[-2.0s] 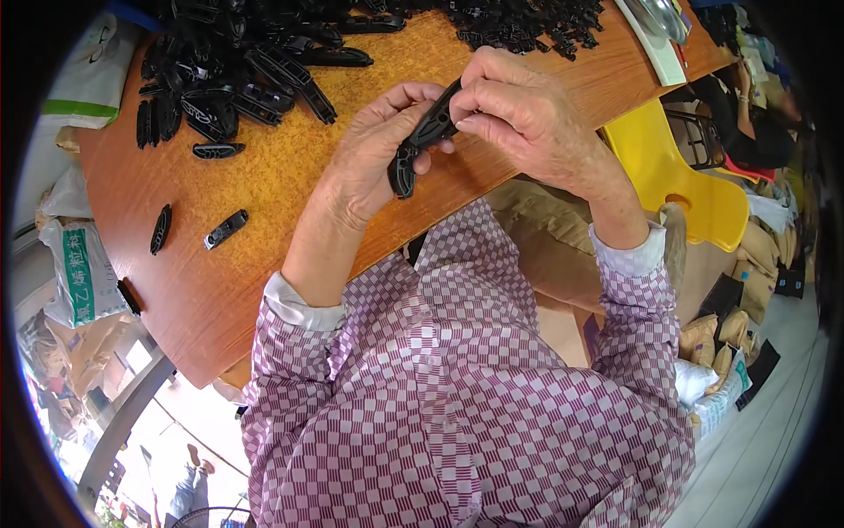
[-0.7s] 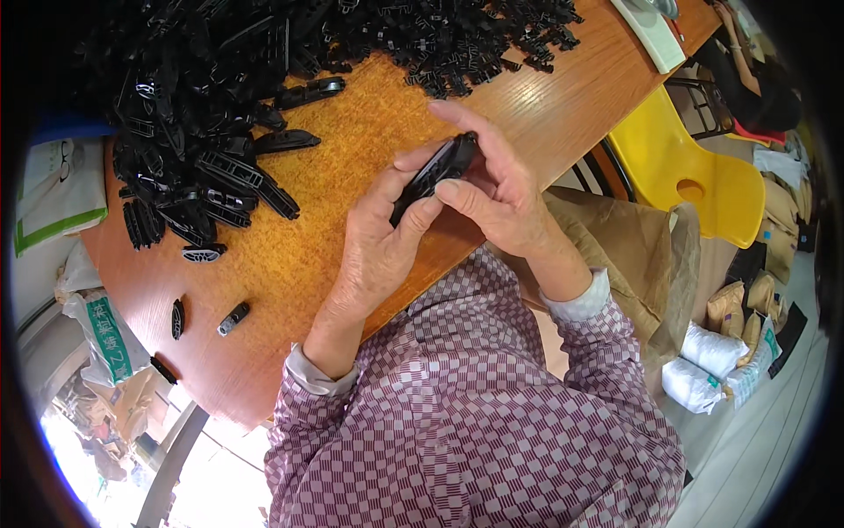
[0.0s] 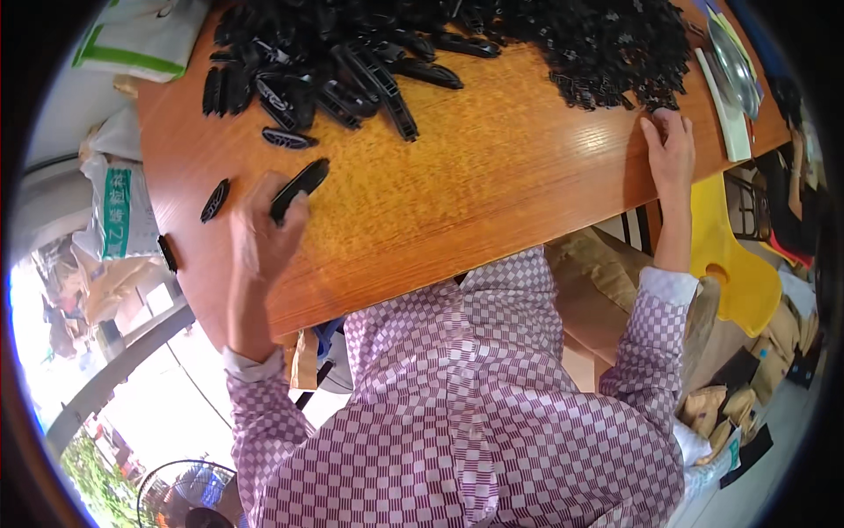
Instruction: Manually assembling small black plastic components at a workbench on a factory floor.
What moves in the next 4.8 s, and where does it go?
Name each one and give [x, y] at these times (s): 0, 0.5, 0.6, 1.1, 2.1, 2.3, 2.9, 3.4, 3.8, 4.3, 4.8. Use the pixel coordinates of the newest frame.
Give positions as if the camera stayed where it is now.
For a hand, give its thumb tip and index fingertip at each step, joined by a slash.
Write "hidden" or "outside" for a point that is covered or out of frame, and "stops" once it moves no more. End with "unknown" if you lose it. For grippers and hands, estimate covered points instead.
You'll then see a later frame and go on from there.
black oblong plastic housing: [302, 186] [279, 198] [274, 201] [253, 213] stops
black oblong plastic housing: [289, 137] [302, 142] [298, 137] [251, 150] [430, 187] [447, 174] [461, 211] [472, 185] [483, 186] [417, 157] hidden
left hand: [303, 196]/[297, 194] [298, 130]/[300, 107] [300, 144]/[299, 122] [246, 141]/[246, 144] [409, 162]/[430, 162] [426, 153]/[445, 153] [461, 174]/[473, 175] [483, 219]/[467, 150] [486, 209]/[484, 150] [425, 157]/[421, 119] [345, 85]/[378, 59]
right hand: [647, 120]/[658, 109] [647, 105]/[657, 95] [647, 108]/[656, 97] [647, 102]/[651, 94] [559, 135]/[551, 119] [543, 146]/[535, 132] [486, 211]/[482, 202] [479, 200]/[473, 153] [486, 196]/[486, 155] [561, 95]/[562, 73] [571, 65]/[567, 57]

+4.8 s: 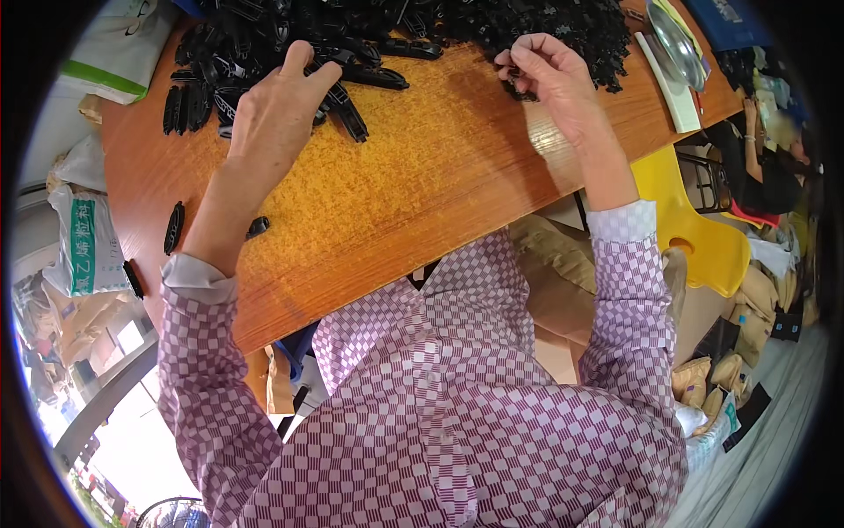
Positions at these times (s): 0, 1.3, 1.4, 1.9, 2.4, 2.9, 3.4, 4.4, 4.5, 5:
black oblong plastic housing: hidden [413, 238] [413, 238] [415, 240] [418, 249] [281, 238] [185, 233] stops
black oblong plastic housing: hidden [445, 157] [446, 158] [454, 182] [449, 145] [371, 167] [313, 172] [223, 188] stops
small black plastic insert: [513, 74] [471, 152] [471, 160] hidden hidden hidden hidden hidden hidden hidden
small black plastic insert: hidden hidden hidden hidden hidden hidden [528, 94] [472, 114] [461, 122] hidden
left hand: [298, 94]/[328, 67] [433, 142]/[441, 148] [434, 142]/[442, 148] [448, 155]/[452, 159] [453, 170]/[438, 131] [353, 185]/[354, 146] [293, 141]/[303, 123] [428, 121]/[445, 109] [430, 123]/[444, 106] [454, 159]/[447, 117]
right hand: [512, 57]/[509, 50] [486, 153]/[484, 140] [485, 156]/[483, 143] [471, 180]/[464, 162] [452, 155]/[443, 117] [426, 146]/[422, 112] [518, 89]/[525, 79] [487, 118]/[485, 114] [472, 125]/[472, 122] [462, 145]/[461, 129]

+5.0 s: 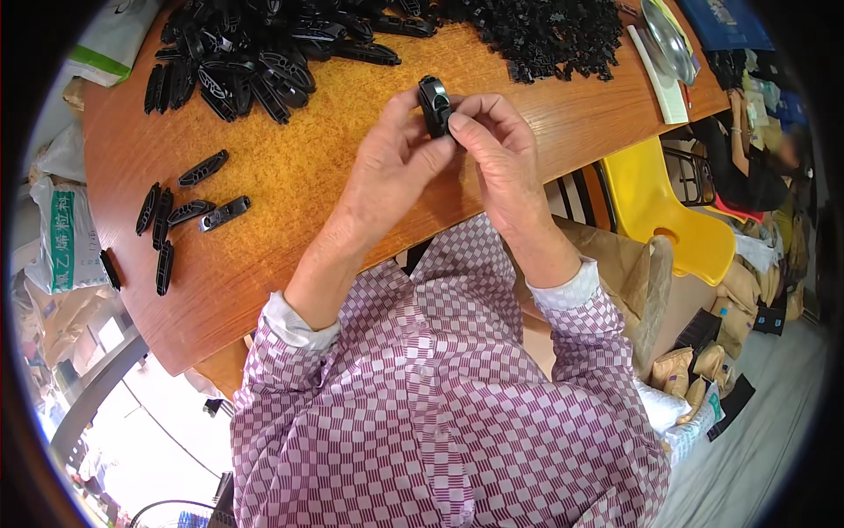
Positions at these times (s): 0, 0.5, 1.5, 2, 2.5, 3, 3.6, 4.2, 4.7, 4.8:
black oblong plastic housing: [435, 107] [467, 124] [373, 72] [334, 136] [369, 158] [382, 149] [389, 144] [404, 139] [214, 163] [189, 170]
black oblong plastic housing: hidden hidden hidden [375, 85] [406, 95] [417, 124] [424, 121] [435, 108] [174, 178] [162, 181]
small black plastic insert: hidden hidden [505, 73] [493, 83] [438, 100] hidden hidden hidden hidden hidden
small black plastic insert: hidden hidden hidden hidden hidden hidden hidden [493, 79] [495, 73] [505, 66]
left hand: [446, 136]/[440, 95] [466, 163]/[453, 92] [382, 76]/[359, 66] [362, 105]/[352, 87] [415, 126]/[400, 91] [420, 151]/[412, 116] [434, 148]/[419, 123] [433, 150]/[425, 99] [188, 169]/[176, 158] [173, 178]/[161, 165]
right hand: [455, 122]/[454, 106] [456, 143]/[449, 118] [505, 74]/[509, 70] [504, 80]/[496, 79] [453, 100]/[446, 96] [449, 128]/[450, 118] [441, 133]/[439, 111] [433, 126]/[430, 105] [497, 74]/[505, 62] [502, 70]/[506, 61]

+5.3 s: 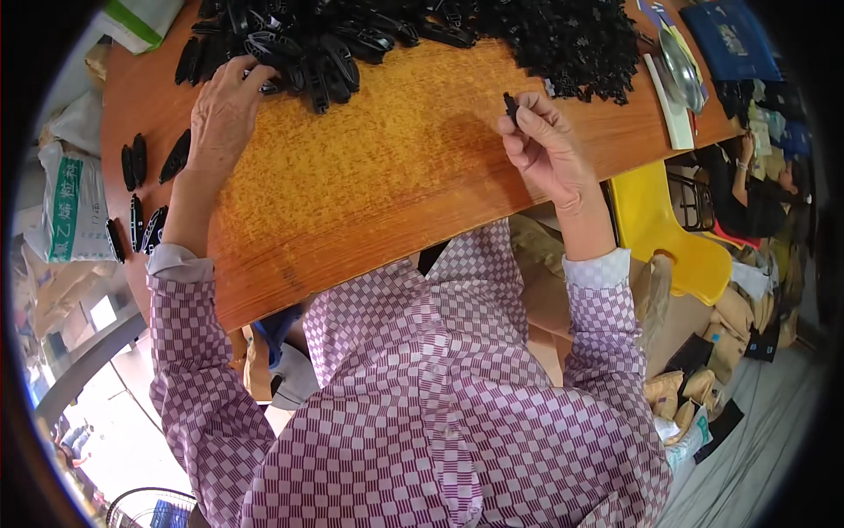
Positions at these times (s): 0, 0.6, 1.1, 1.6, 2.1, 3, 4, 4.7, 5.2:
black oblong plastic housing: [268, 84] [430, 117] [454, 132] [461, 163] [456, 141] [460, 154] [211, 187] stops
black oblong plastic housing: hidden hidden hidden hidden hidden hidden [357, 113] [434, 163] [477, 138]
small black plastic insert: [512, 108] [464, 119] [472, 148] hidden hidden hidden hidden hidden hidden
small black plastic insert: hidden hidden hidden hidden hidden hidden [476, 106] [445, 154] hidden
left hand: [255, 87]/[268, 67] [433, 130]/[429, 100] [444, 133]/[450, 117] [455, 161]/[462, 140] [444, 153]/[447, 119] [456, 176]/[457, 135] [333, 114]/[346, 98] [422, 160]/[429, 141] [461, 181]/[452, 111]
right hand: [527, 112]/[521, 105] [472, 125]/[468, 121] [481, 149]/[483, 141] [473, 170]/[476, 157] [470, 149]/[469, 144] [503, 148]/[499, 122] [493, 114]/[490, 103] [453, 162]/[450, 143] [464, 162]/[459, 123]

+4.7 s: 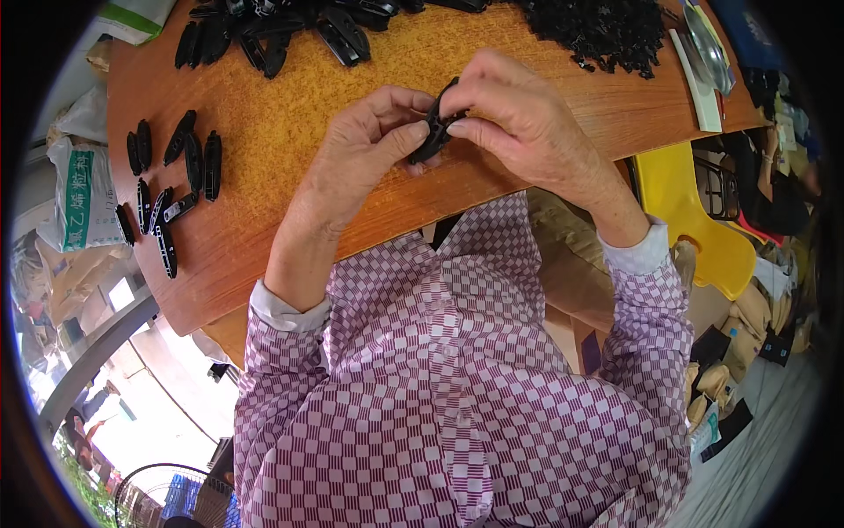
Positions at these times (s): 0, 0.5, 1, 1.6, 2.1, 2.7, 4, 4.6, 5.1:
black oblong plastic housing: [435, 125] [478, 106] [409, 129] [282, 156] stops
black oblong plastic housing: hidden hidden hidden hidden [375, 59] [470, 91] [466, 116] [377, 100] [308, 96]
small black plastic insert: hidden hidden hidden [565, 70] [535, 89] [488, 100] hidden hidden hidden
small black plastic insert: hidden hidden hidden hidden hidden hidden hidden [580, 57] [551, 86]
left hand: [427, 125]/[436, 106] [472, 148]/[460, 76] [406, 146]/[419, 113] [324, 56]/[339, 33] [377, 78]/[360, 62] [488, 113]/[467, 83] [468, 126]/[473, 77] [332, 43]/[354, 25] [451, 89]/[460, 73]
right hand: [461, 127]/[457, 107] [474, 128]/[468, 88] [559, 101]/[565, 79] [575, 70]/[572, 59] [555, 87]/[543, 78] [498, 99]/[498, 97] [509, 102]/[503, 75] [584, 67]/[587, 58] [566, 104]/[571, 100]

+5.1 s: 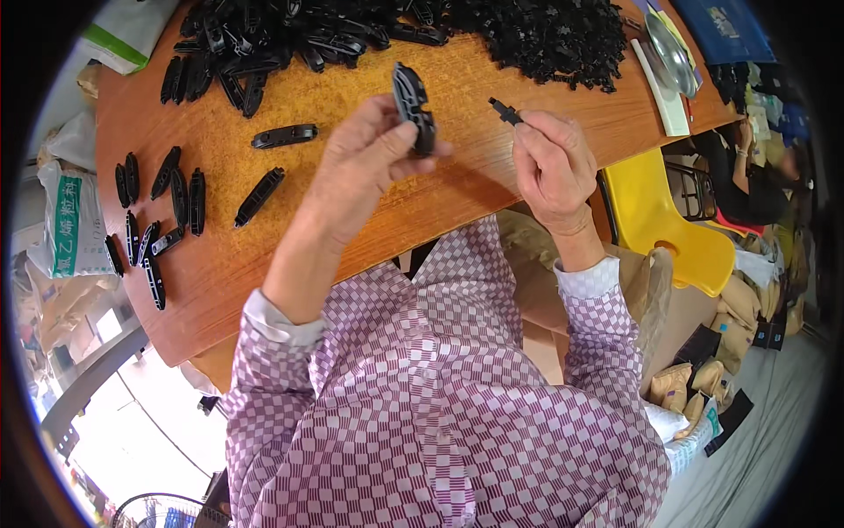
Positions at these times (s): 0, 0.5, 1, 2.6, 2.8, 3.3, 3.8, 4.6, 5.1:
black oblong plastic housing: [414, 110] [470, 139] [476, 134] [465, 153] hidden hidden hidden hidden hidden
bunch of black plastic housings: [182, 78] [182, 78] [182, 78] [182, 78] [182, 78] [182, 78] [182, 78] [183, 95] [202, 138]
left hand: [410, 125]/[419, 108] [460, 144]/[477, 131] [478, 147]/[482, 122] [471, 180]/[470, 116] [364, 129]/[368, 102] [197, 191]/[191, 183] [153, 169]/[142, 169] [178, 83]/[174, 72] [204, 152]/[198, 130]
right hand: [522, 128]/[523, 125] [514, 142]/[523, 134] [507, 142]/[510, 129] [473, 163]/[472, 141] [420, 147]/[422, 117] [430, 143]/[426, 139] [433, 169]/[430, 166] [556, 98]/[570, 78] [538, 88]/[535, 73]

